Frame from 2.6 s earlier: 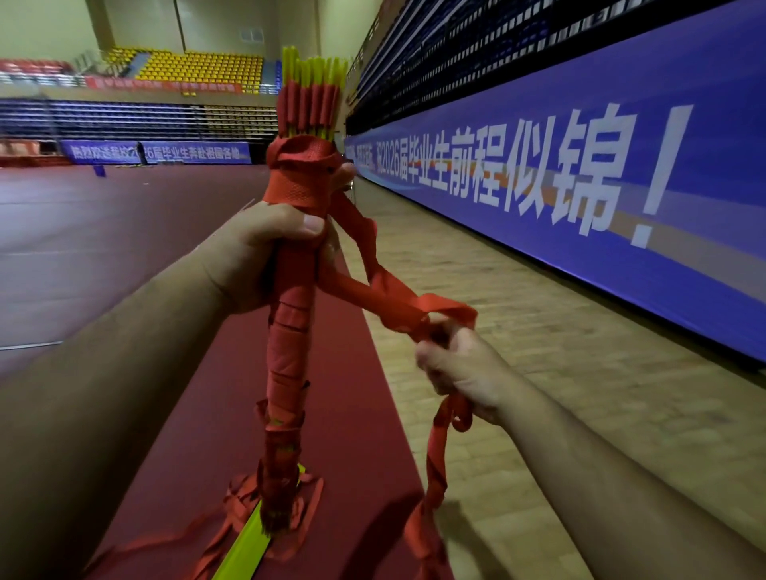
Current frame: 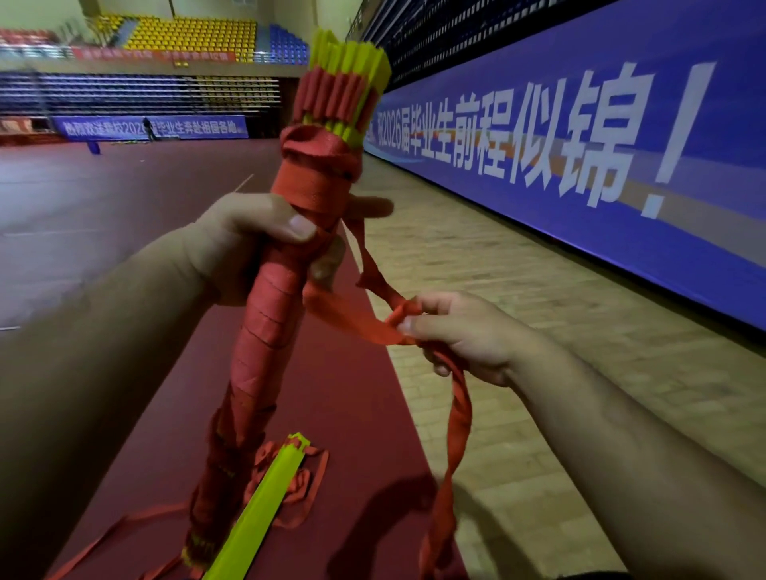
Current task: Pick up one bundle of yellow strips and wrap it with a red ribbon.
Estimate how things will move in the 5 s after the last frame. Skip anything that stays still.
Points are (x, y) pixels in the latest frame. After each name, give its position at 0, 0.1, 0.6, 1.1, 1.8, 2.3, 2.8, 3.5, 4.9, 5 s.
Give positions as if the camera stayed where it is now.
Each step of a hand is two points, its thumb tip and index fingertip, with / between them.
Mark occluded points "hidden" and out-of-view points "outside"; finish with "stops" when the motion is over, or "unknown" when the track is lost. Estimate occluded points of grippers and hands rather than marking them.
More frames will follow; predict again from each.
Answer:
bundle of yellow strips: (278, 293) (294, 304) (270, 304) (255, 306) (276, 286) (230, 329) (249, 308) (261, 263) (247, 257) (243, 260)
red ribbon: (413, 329) (415, 325) (468, 289) (488, 279) (393, 314) (430, 347) (439, 348) (441, 361) (361, 467) (367, 463)
left hand: (305, 244)/(382, 229) (338, 272)/(398, 252) (308, 254)/(371, 238) (286, 248)/(360, 220) (313, 225)/(363, 229) (282, 276)/(313, 282) (291, 257)/(319, 257) (289, 193)/(292, 196) (282, 198)/(296, 197) (281, 197)/(288, 202)
right hand: (395, 329)/(388, 325) (395, 331)/(393, 329) (467, 281)/(448, 277) (473, 296)/(469, 294) (419, 266)/(373, 292) (403, 333)/(389, 328) (410, 345)/(419, 348) (439, 389)/(438, 385) (349, 532)/(355, 547) (327, 489)/(341, 519)

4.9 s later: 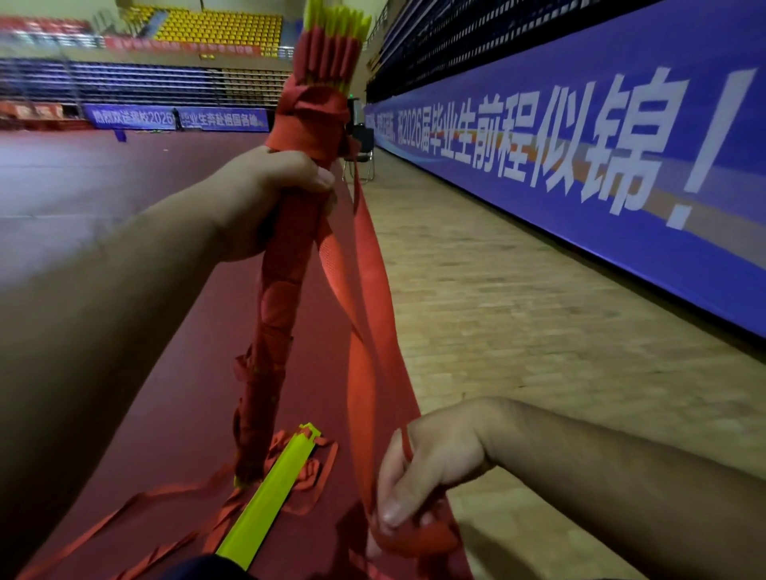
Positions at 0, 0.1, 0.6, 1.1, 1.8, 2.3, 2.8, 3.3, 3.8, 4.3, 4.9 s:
bundle of yellow strips: (290, 245) (286, 247) (296, 238) (288, 237) (300, 260) (316, 266) (303, 268) (297, 323) (344, 334) (343, 357) (372, 402)
red ribbon: (389, 454) (399, 450) (399, 423) (464, 272) (465, 327) (412, 400) (398, 340) (449, 316) (377, 327) (402, 353) (390, 394)
left hand: (327, 189)/(339, 189) (327, 188)/(332, 193) (325, 165)/(338, 172) (314, 164)/(323, 171) (339, 194)/(338, 193) (359, 213)/(362, 209) (350, 211)/(356, 204) (334, 224)/(319, 224) (321, 232)/(307, 239) (362, 261)/(347, 255) (354, 296)/(348, 313)
right hand: (375, 516)/(383, 530) (361, 472)/(372, 502) (389, 499)/(357, 507) (452, 249)/(451, 237) (462, 348)/(457, 341) (448, 332)/(449, 332) (377, 327)/(378, 329) (426, 294)/(423, 310) (380, 337)/(382, 337) (394, 353)/(400, 350) (381, 417)/(393, 408)

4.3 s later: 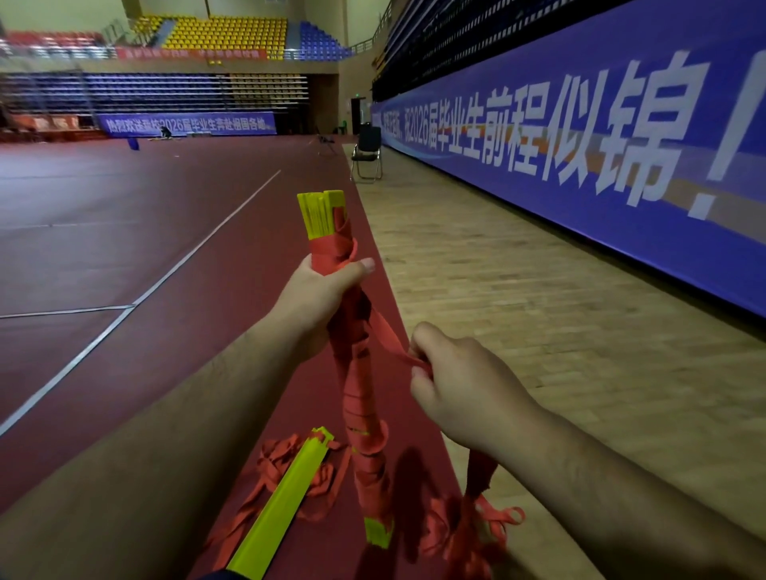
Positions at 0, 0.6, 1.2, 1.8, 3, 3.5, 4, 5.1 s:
bundle of yellow strips: (353, 365) (385, 411) (384, 428) (413, 418) (426, 432) (406, 434) (428, 425) (405, 423)
red ribbon: (416, 361) (404, 404) (415, 453) (432, 449) (451, 455) (440, 457) (439, 446) (440, 460)
left hand: (371, 263)/(355, 258) (363, 301)/(357, 318) (407, 372)/(381, 360) (427, 372)/(414, 365) (440, 392)/(448, 389) (414, 371)/(411, 373) (434, 367)/(428, 367) (396, 352)/(398, 370)
right hand: (408, 362)/(414, 359) (395, 429)/(408, 418) (426, 449)/(420, 451) (411, 456)/(425, 439) (421, 479)/(425, 450) (433, 444)/(439, 449) (415, 447)/(439, 433) (438, 439)/(425, 437)

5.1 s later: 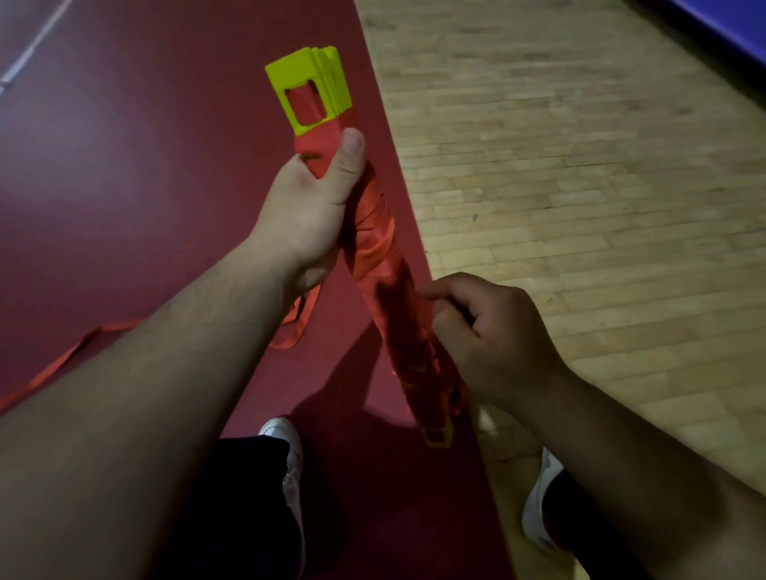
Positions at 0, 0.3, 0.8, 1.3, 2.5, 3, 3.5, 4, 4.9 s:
bundle of yellow strips: (381, 269) (386, 260) (395, 264) (386, 251) (383, 252) (410, 252) (380, 254) (332, 251) (361, 258)
red ribbon: (437, 329) (435, 326) (432, 324) (430, 321) (436, 332) (450, 342) (428, 337) (415, 335) (391, 336)
left hand: (366, 130)/(371, 173) (399, 160)/(381, 161) (384, 129)/(387, 146) (416, 205)/(419, 219) (424, 181)/(419, 208) (420, 206)/(438, 217) (414, 193)/(416, 239) (372, 207)/(358, 226) (390, 201)/(370, 226)
right hand: (437, 297)/(413, 291) (387, 316)/(425, 281) (388, 342)/(418, 327) (376, 341)/(406, 339) (398, 364)/(405, 337) (387, 365)/(404, 329) (434, 360)/(436, 367) (413, 356)/(418, 358) (343, 370)/(389, 333)

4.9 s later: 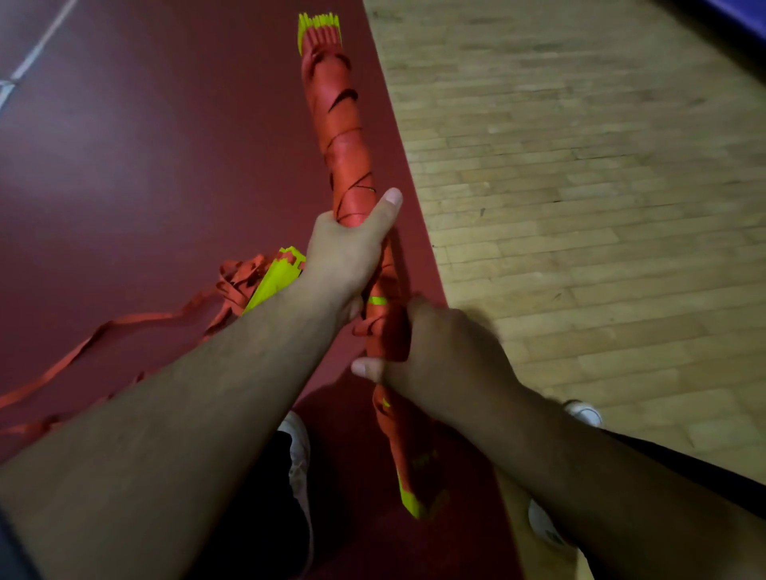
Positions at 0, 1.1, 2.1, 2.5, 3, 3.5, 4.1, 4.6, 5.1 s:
bundle of yellow strips: (369, 251) (395, 252) (394, 256) (380, 253) (359, 242) (362, 238) (371, 234) (353, 220) (329, 214)
red ribbon: (399, 329) (433, 326) (418, 327) (418, 353) (416, 346) (420, 349) (426, 344) (448, 366) (429, 362)
left hand: (398, 193)/(378, 219) (423, 260)/(415, 237) (405, 222)/(407, 232) (416, 221)/(414, 209) (360, 174)/(348, 206) (380, 194)/(380, 207) (384, 194)/(407, 210) (358, 168)/(381, 186) (355, 186)/(354, 190)
right hand: (351, 363)/(397, 326) (422, 351)/(424, 333) (373, 356)/(413, 330) (373, 402)/(388, 359) (365, 369)/(404, 357) (370, 372)/(396, 340) (366, 350)/(376, 354) (423, 317)/(406, 360) (436, 383)/(433, 377)

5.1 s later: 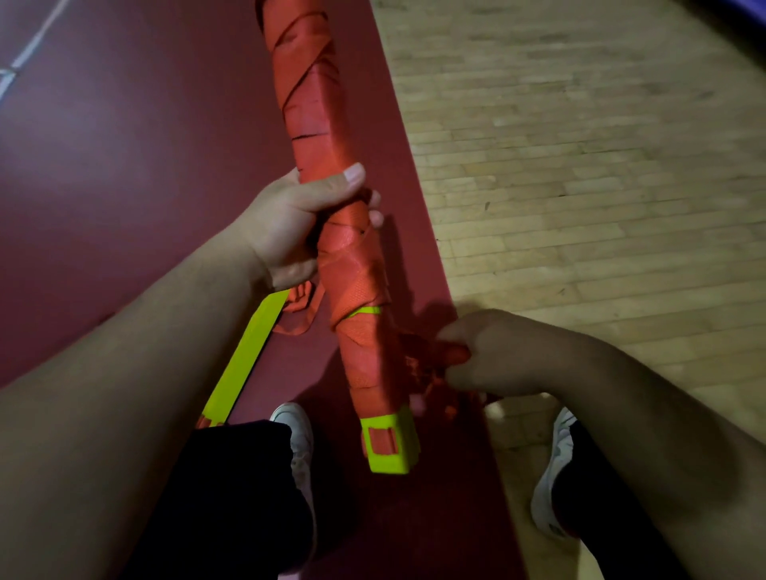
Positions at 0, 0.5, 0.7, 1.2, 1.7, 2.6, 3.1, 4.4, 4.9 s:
bundle of yellow strips: (337, 203) (324, 205) (345, 206) (355, 208) (359, 215) (382, 191) (362, 195) (365, 178) (367, 200)
red ribbon: (437, 354) (437, 320) (431, 323) (450, 314) (423, 311) (438, 299) (434, 342) (421, 341) (432, 345)
left hand: (365, 174)/(363, 179) (341, 184)/(328, 184) (358, 185)/(333, 173) (376, 186)/(356, 171) (364, 175)/(348, 177) (382, 174)/(381, 174) (386, 171)/(395, 194) (384, 170)/(411, 179) (360, 165)/(383, 199)
right hand: (443, 375)/(440, 370) (420, 336)/(431, 337) (379, 364)/(427, 319) (454, 287)/(457, 292) (393, 311)/(398, 304) (391, 307)/(417, 304) (417, 327)/(431, 342) (367, 384)/(377, 345) (391, 373)/(404, 355)

